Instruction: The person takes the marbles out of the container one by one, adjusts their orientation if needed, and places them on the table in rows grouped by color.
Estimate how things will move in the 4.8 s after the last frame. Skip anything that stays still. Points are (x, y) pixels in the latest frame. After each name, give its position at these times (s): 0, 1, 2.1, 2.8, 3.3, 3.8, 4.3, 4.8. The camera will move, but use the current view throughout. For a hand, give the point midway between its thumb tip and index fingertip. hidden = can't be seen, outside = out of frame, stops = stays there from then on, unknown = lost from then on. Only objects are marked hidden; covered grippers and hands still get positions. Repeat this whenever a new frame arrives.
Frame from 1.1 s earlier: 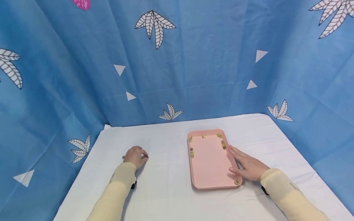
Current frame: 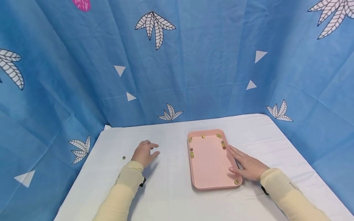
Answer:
brown glass marble: (224, 147) (224, 147) (224, 147) hidden hidden (224, 149) (218, 144) (197, 138)
left hand: (156, 150) (197, 145) (223, 151) (225, 154) (225, 156) (223, 150) (217, 145) (196, 138)

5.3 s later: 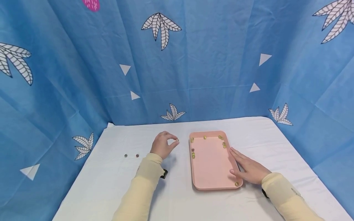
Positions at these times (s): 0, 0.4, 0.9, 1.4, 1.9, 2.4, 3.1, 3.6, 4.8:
brown glass marble: (178, 140) (165, 143) (158, 152) (159, 155) stops
left hand: (176, 141) (163, 145) (157, 153) (157, 156) (157, 157) (158, 151) (178, 146) (193, 147) (194, 151)

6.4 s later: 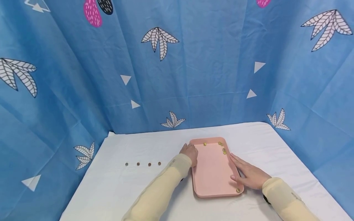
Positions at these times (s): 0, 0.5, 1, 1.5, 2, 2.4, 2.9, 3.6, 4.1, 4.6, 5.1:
brown glass marble: hidden hidden hidden hidden (212, 165) (218, 165) (220, 167) (235, 177) (237, 183) (238, 185) (232, 171)
yellow glass marble: hidden (195, 172) (197, 178) (198, 184) stops
left hand: (193, 160) (193, 159) (197, 164) (207, 167) (209, 167) (217, 167) (217, 167) (230, 175) (234, 184) (236, 187) (229, 173)

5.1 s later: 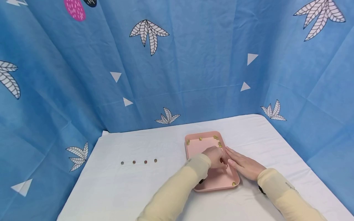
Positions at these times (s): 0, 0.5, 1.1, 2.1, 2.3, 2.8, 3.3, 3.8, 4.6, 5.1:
brown glass marble: (227, 165) (207, 148) (175, 147) (166, 159) stops
left hand: (225, 168) (205, 150) (173, 148) (163, 160) (164, 160) (165, 158) (172, 151) (193, 155) (223, 166) (225, 169)

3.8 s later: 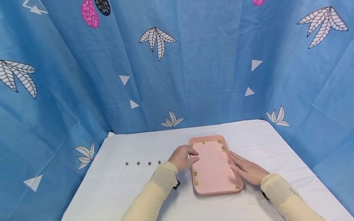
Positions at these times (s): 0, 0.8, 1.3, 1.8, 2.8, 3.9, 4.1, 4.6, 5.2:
yellow glass marble: (237, 188) (237, 188) (237, 188) (237, 188) (236, 188) (231, 179) (227, 173) (205, 161) (165, 164)
left hand: (197, 157) (226, 169) (228, 173) (228, 184) (234, 190) (229, 182) (224, 175) (203, 164) (163, 166)

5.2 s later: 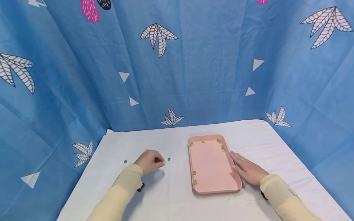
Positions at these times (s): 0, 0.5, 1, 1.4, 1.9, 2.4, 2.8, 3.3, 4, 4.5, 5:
yellow glass marble: (164, 163) (132, 168) (124, 172) (122, 174) stops
left hand: (162, 164) (129, 170) (119, 175) (118, 177) (118, 177) (119, 169) (127, 165) (145, 163) (166, 162) (185, 155) (203, 152)

